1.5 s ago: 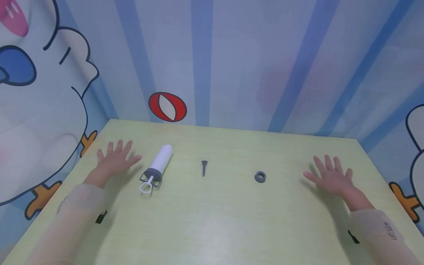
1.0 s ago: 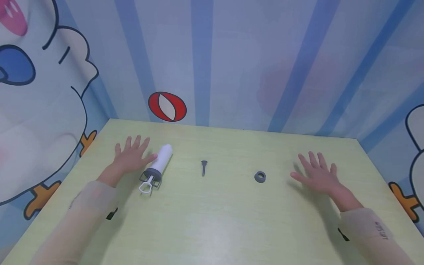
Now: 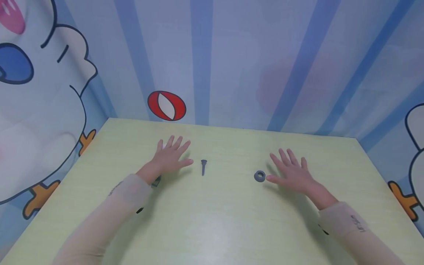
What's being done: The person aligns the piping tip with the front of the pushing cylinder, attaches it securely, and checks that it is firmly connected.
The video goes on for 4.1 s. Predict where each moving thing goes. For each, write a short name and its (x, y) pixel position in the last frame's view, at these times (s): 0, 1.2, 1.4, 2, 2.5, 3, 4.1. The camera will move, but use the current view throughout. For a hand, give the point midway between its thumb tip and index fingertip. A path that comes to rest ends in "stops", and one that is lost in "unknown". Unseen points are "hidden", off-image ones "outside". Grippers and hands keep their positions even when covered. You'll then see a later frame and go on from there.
long thin gray piping tip: (203, 166) (205, 168) (208, 167) (210, 161) (211, 162) (214, 160) (227, 164)
gray coupler ring: (260, 176) (260, 176) (260, 176) (260, 176) (260, 175) (257, 169) (244, 167)
left hand: (192, 149) (205, 160) (205, 160) (205, 157) (205, 159) (208, 158) (219, 164)
right hand: (265, 162) (251, 168) (251, 168) (251, 170) (253, 173) (252, 166) (239, 165)

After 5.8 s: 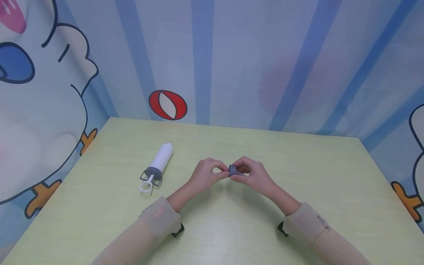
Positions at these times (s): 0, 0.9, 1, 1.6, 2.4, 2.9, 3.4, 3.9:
left hand: (228, 170) (227, 173) (227, 173) (224, 172) (195, 156) (177, 149) (171, 150) (177, 151)

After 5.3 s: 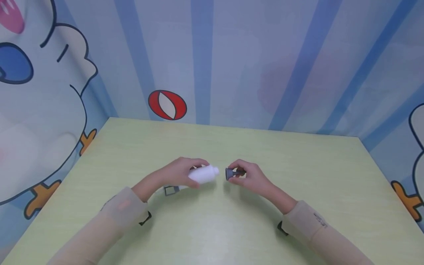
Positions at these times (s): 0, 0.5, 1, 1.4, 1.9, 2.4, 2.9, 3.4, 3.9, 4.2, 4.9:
left hand: (205, 173) (210, 176) stops

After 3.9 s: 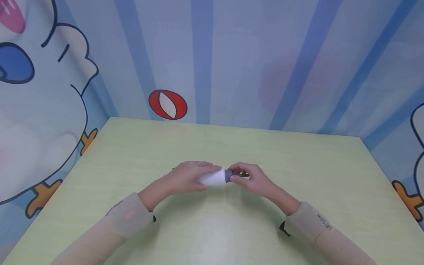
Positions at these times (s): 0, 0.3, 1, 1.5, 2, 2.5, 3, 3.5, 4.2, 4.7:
white icing syringe cylinder with plunger: (199, 178) (199, 178) (199, 179) (199, 179) (200, 181) (200, 181) (202, 184) (201, 184) (198, 170) (198, 169)
long thin gray piping tip: (240, 175) (240, 174) (240, 175) (239, 176) (242, 176) (240, 177) (241, 181) (237, 184) (228, 172) (228, 171)
left hand: (213, 175) (213, 175) (214, 176) (213, 176) (214, 177) (214, 177) (215, 181) (213, 181) (209, 168) (209, 167)
right hand: (226, 171) (226, 166) (226, 170) (227, 173) (228, 170) (227, 176) (227, 179) (225, 181) (220, 170) (220, 169)

